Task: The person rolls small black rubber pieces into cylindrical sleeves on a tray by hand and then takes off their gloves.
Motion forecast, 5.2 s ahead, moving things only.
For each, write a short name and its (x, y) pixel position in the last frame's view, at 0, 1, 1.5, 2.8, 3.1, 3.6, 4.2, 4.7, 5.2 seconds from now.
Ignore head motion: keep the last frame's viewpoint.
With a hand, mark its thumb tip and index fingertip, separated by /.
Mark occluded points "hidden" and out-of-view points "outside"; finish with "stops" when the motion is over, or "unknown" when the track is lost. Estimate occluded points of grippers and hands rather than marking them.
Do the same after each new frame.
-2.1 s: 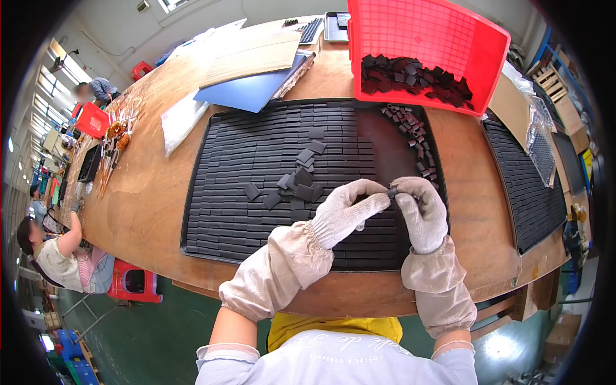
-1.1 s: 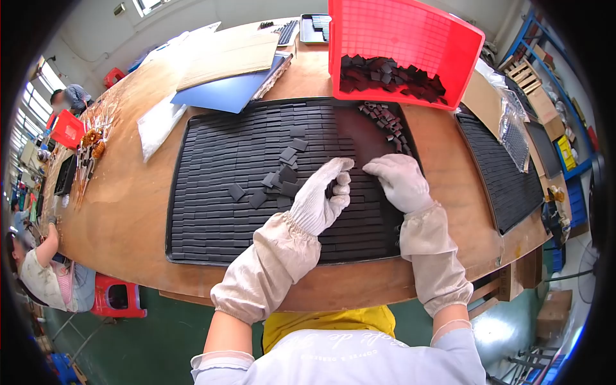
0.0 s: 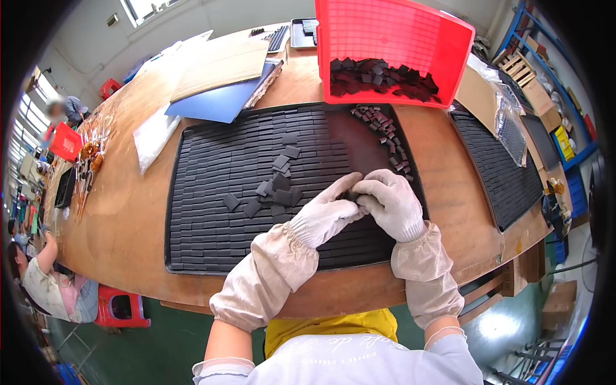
small black rubber piece: (350, 194) (359, 191) (363, 190) (364, 191) (365, 188) (365, 193) (371, 194) (362, 166) hidden
black rubber sleeve: hidden hidden (388, 181) (378, 186) (382, 184) (377, 188) hidden hidden hidden
left hand: (351, 207)/(359, 178) (369, 203)/(363, 199) (362, 197)/(361, 192) (359, 193)/(362, 188) (364, 196)/(364, 185) (364, 201)/(363, 193) (365, 199)/(364, 192) (356, 169)/(354, 157) (331, 137)/(329, 132)
right hand: (366, 198)/(359, 186) (375, 200)/(374, 189) (396, 181)/(390, 168) (383, 194)/(385, 179) (387, 191)/(390, 178) (380, 196)/(384, 186) (407, 182)/(408, 174) (403, 189)/(407, 182) (402, 191)/(397, 186)

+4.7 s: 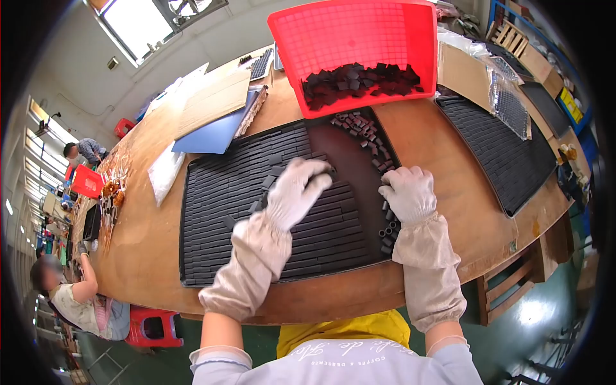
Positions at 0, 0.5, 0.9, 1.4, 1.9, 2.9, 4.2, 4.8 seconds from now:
left hand: (326, 178)/(324, 167) (312, 151)/(310, 146) (311, 217)/(322, 185) (281, 249)/(293, 239) (314, 255)/(314, 244) (309, 261)/(309, 247) (306, 257)/(308, 241) (310, 257)/(312, 246)
right hand: (385, 189)/(388, 182) (385, 191)/(379, 187) (387, 184)/(379, 178) (375, 179)/(375, 169) (327, 245)/(314, 243) (312, 250)/(303, 250) (323, 239)/(321, 227) (320, 246)/(318, 237)

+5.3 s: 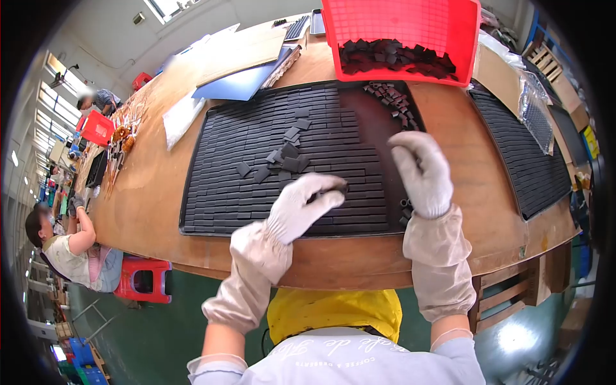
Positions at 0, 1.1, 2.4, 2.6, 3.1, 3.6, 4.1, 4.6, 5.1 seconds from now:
left hand: (339, 197)/(340, 185) (359, 163)/(371, 143) (376, 164)/(379, 168) (375, 163)/(372, 164) (378, 171)/(375, 168) (371, 157)/(372, 155) (370, 159)/(374, 156) (371, 166)/(370, 158) (372, 172)/(371, 165)
right hand: (392, 157)/(393, 149) (416, 147)/(415, 135) (387, 166)/(379, 155) (387, 163)/(388, 149) (381, 172)/(378, 159) (390, 162)/(394, 145) (385, 171)/(375, 155) (398, 165)/(393, 152) (394, 168)/(381, 157)

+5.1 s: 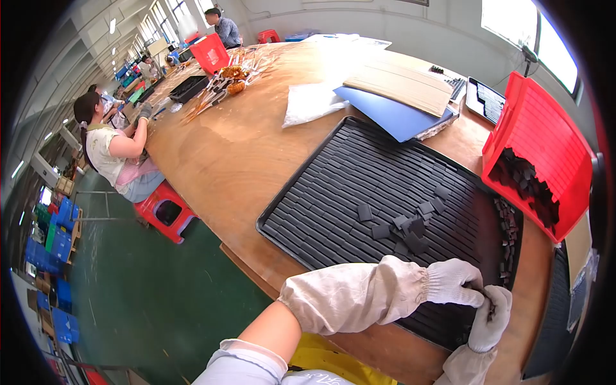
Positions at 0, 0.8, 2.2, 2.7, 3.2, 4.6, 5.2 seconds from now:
flat black rubber pieces: hidden hidden (467, 280) (477, 283) (479, 292) (481, 295) (478, 302)
black rubber sleeve: hidden hidden (492, 296) (486, 297) hidden (479, 312) (474, 312)
left hand: (477, 302)/(475, 289) (476, 297)/(472, 287) (477, 302)/(491, 283) (470, 296)/(486, 276) (467, 297)/(487, 281) (472, 302)/(493, 286) (472, 316)/(491, 300)
right hand: (486, 302)/(487, 290) (486, 299)/(487, 290) (503, 292)/(497, 285) (489, 297)/(492, 289) (480, 298)/(483, 293) (486, 299)/(485, 300) (479, 300)/(474, 292)

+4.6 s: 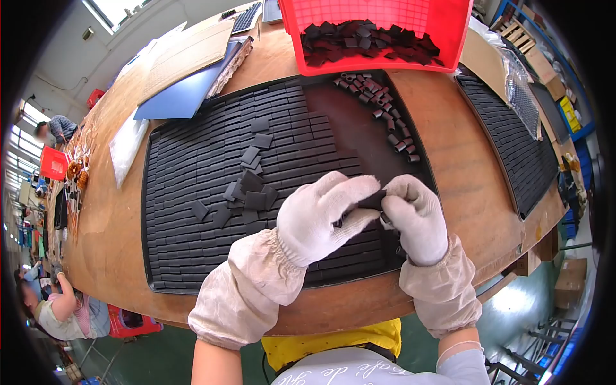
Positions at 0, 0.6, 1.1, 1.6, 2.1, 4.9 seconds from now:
flat black rubber pieces: (371, 201) (372, 212) (346, 202) (361, 193) (365, 200) hidden
black rubber sleeve: (385, 219) (378, 225) (372, 230) (387, 204) (385, 200) hidden
left hand: (366, 215)/(374, 184) (376, 234)/(385, 201) (366, 215)/(368, 186) (366, 214)/(366, 176) (365, 212)/(367, 191) (338, 143)/(351, 134)
right hand: (383, 200)/(384, 201) (373, 207)/(359, 203) (373, 211)/(358, 202) (398, 189)/(388, 179) (395, 201)/(398, 187) (371, 150)/(370, 130)

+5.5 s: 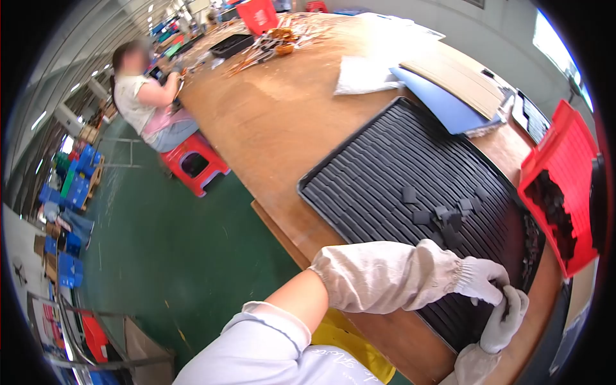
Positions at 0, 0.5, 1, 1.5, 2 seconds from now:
left hand: (495, 300)/(501, 288) (495, 305)/(494, 290) (492, 301)/(494, 292) (498, 296)/(498, 287) (519, 225)/(519, 216)
right hand: (504, 300)/(507, 289) (503, 303)/(506, 292) (503, 302)/(511, 296) (503, 301)/(506, 293) (532, 305)/(534, 299)

